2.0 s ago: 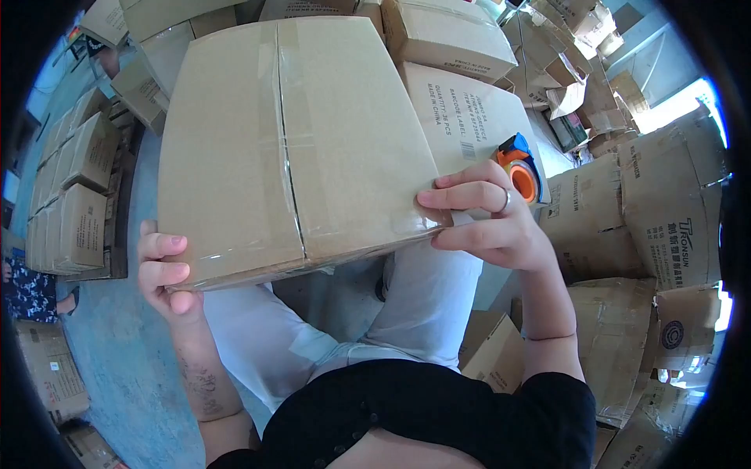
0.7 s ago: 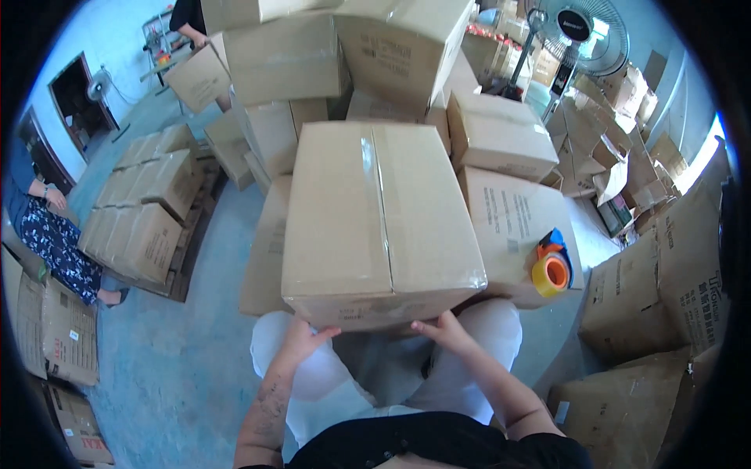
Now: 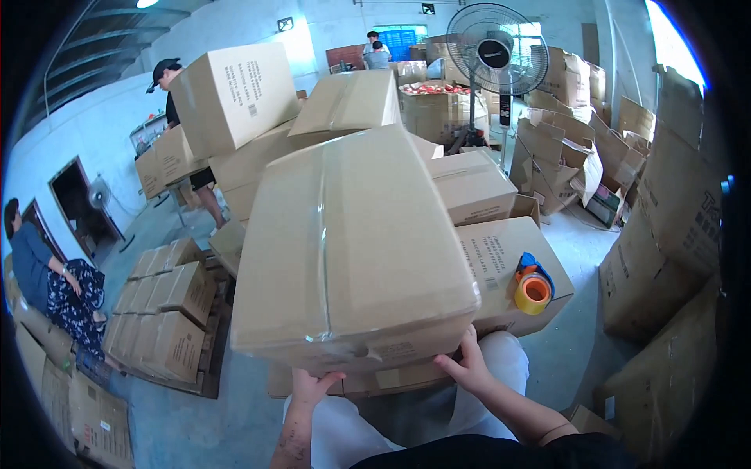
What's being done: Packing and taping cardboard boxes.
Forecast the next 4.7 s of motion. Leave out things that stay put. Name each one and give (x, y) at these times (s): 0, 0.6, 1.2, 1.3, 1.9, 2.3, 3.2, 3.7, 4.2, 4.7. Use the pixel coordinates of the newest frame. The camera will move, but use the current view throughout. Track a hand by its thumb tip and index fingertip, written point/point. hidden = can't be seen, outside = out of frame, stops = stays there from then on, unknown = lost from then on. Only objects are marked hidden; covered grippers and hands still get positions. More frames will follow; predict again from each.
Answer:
brown cardboard box with taped bottom: (352, 252) (474, 179) (462, 95) (462, 96) (475, 136) (436, 142) (433, 136) stops
brown printed cardboard box: (375, 382) (375, 382) (375, 382) (375, 382) (375, 382) (375, 382) (375, 382) (354, 331) (352, 337) (351, 338)
left hand: (346, 374)/(330, 354) (404, 222)/(374, 177) (438, 225)/(431, 190) (424, 204)/(400, 174) (438, 167)/(410, 125) (399, 206)/(383, 193) (294, 366)/(284, 362) (288, 365)/(275, 364) (270, 365)/(273, 370) (267, 363)/(262, 371)
right hand: (430, 363)/(447, 315) (497, 278)/(537, 232) (508, 121)/(515, 98) (508, 121)/(514, 95) (535, 107)/(522, 99) (482, 138)/(487, 136) (473, 147)/(486, 140) (448, 379)/(459, 354) (440, 372)/(449, 357) (455, 371)/(454, 364)

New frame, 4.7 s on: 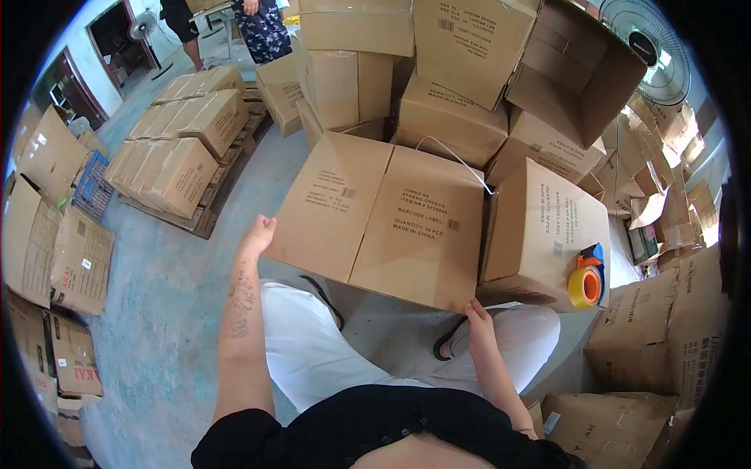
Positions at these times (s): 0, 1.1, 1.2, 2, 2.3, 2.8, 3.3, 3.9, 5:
brown printed cardboard box: (378, 220) (370, 196) (370, 194) (371, 191) (383, 208) (425, 253) (416, 206) (428, 215) (447, 227)
left hand: (274, 218)/(265, 225) (149, 184)/(149, 181) (149, 184)/(149, 181) (139, 182)/(143, 170) (116, 224)/(122, 202) (132, 330)/(167, 277) (149, 384)/(157, 214) (149, 316)/(166, 324) (329, 387)/(351, 309)
right hand: (467, 304)/(466, 295) (570, 258)/(579, 234) (565, 257)/(576, 233) (570, 229)/(574, 214) (598, 228)/(585, 215) (595, 233)/(592, 225) (613, 218)/(592, 179) (625, 213)/(569, 228) (537, 175)/(511, 178)

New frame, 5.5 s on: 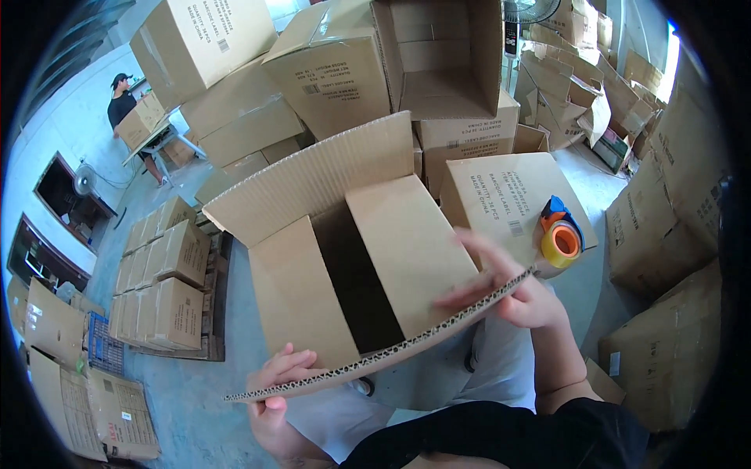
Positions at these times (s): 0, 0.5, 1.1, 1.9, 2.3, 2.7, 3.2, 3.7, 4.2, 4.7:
brown printed cardboard box: (358, 264) (361, 255) (355, 261) (370, 281) (368, 284) (380, 278) (379, 290) (386, 289) (379, 296) (373, 294)
blue and orange tape dispenser: (560, 233) (560, 233) (560, 233) (560, 233) (560, 233) (560, 233) (560, 233) (560, 233) (545, 180) (314, 197)
left hand: (276, 400)/(301, 359) (268, 377)/(226, 314) (287, 321)/(248, 281) (324, 281)/(309, 252) (324, 310)/(296, 257) (344, 312)/(310, 254) (364, 325)/(348, 282) (351, 328)/(353, 295) (353, 336)/(351, 304) (340, 319)/(339, 292)
right hand: (526, 315)/(454, 247) (491, 287)/(503, 199) (425, 342)/(430, 255) (431, 363)/(437, 265) (437, 334)/(432, 270) (448, 261)/(442, 229) (449, 269)/(451, 237) (578, 221)/(584, 222) (555, 184)/(551, 172) (324, 206)/(319, 177)

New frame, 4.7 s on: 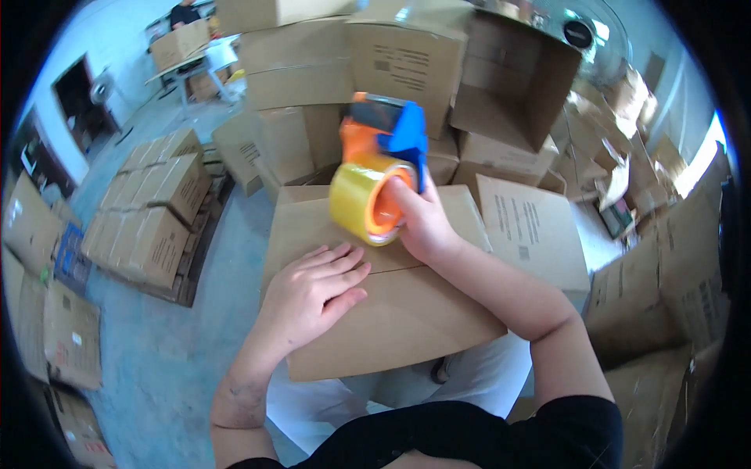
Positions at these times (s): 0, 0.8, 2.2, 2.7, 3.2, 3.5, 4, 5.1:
brown printed cardboard box: (381, 281) (381, 279) (381, 279) (381, 279) (381, 279) (379, 278) (360, 276) (398, 273)
blue and orange tape dispenser: (378, 168) (346, 229) (411, 251) (412, 255) (414, 252) (410, 252) (404, 255) (555, 242)
left hand: (360, 296)/(366, 269) (292, 238)/(304, 285) (200, 277)/(208, 316) (220, 271)/(225, 309) (263, 272)/(258, 304) (303, 285)/(295, 317) (271, 246)/(286, 239) (352, 301)/(333, 220)
right hand: (385, 180)/(382, 150) (383, 231)/(363, 178) (475, 261)/(441, 215) (466, 263)/(438, 229) (467, 263)/(443, 223) (466, 266)/(440, 221) (451, 270)/(425, 227) (563, 256)/(562, 214)

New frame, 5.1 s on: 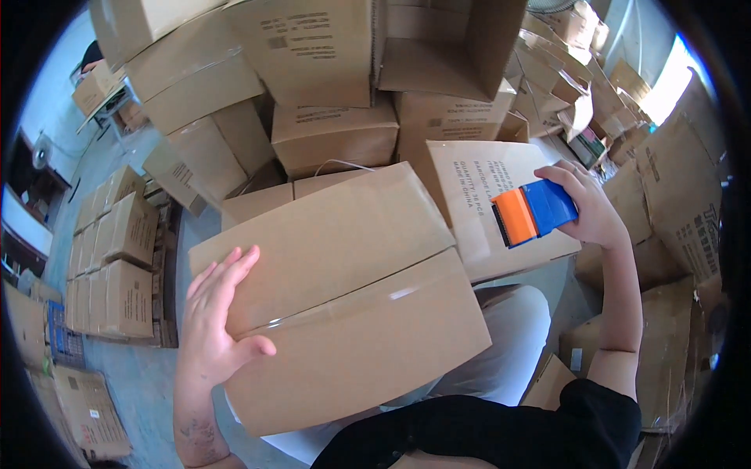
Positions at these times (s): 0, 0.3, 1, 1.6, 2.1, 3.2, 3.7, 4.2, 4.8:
brown printed cardboard box: (340, 299) (347, 293) (351, 291) (331, 279) (259, 285) (308, 255) stops
blue and orange tape dispenser: (533, 212) (526, 214) (464, 232) (461, 243) (461, 258) (391, 359) (405, 399) (441, 348) (405, 362)
left hand: (287, 360)/(248, 257) (287, 359)/(244, 260) (291, 343)/(249, 254) (253, 297)/(234, 243) (141, 316)/(152, 283) (264, 444)/(314, 382) (328, 443)/(354, 445) (197, 386)/(208, 419) (215, 367)/(227, 396)
right hand: (544, 220)/(536, 172) (538, 220)/(535, 171) (481, 219)/(449, 209) (482, 243)/(488, 222) (460, 279)/(451, 258) (424, 331)/(418, 301) (439, 384)/(415, 353) (468, 358)/(448, 307) (459, 362)/(395, 336)

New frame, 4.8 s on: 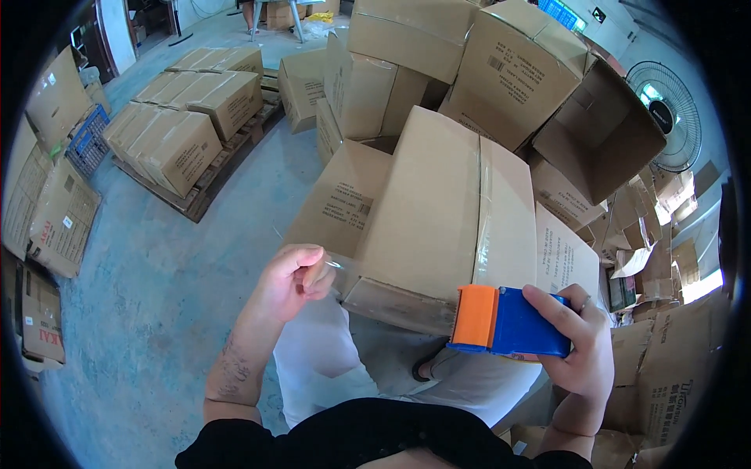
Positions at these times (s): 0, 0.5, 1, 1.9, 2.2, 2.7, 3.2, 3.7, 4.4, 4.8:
brown printed cardboard box: (448, 217) (448, 217) (447, 222) (461, 234) (466, 237) (490, 236) (495, 238) (482, 232) (469, 226) (465, 225)
blue and orange tape dispenser: (508, 322) (511, 313) (504, 324) (499, 356) (568, 357) (568, 358) (540, 345) (517, 343) (579, 292) (579, 292)
left hand: (315, 248)/(298, 282) (316, 243)/(302, 278) (349, 271)/(334, 306) (449, 317)/(465, 267) (440, 307)/(456, 261) (444, 319)/(440, 258) (455, 323)/(440, 261) (431, 322)/(431, 248) (438, 344)/(472, 279) (440, 331)/(457, 273)
right hand: (534, 343)/(531, 292) (529, 337)/(528, 279) (524, 341)/(521, 290) (522, 369)/(528, 312) (573, 368)/(594, 321) (574, 368)/(587, 334) (556, 351)/(548, 323) (533, 353)/(533, 323) (503, 339)/(529, 270) (487, 338)/(509, 278)

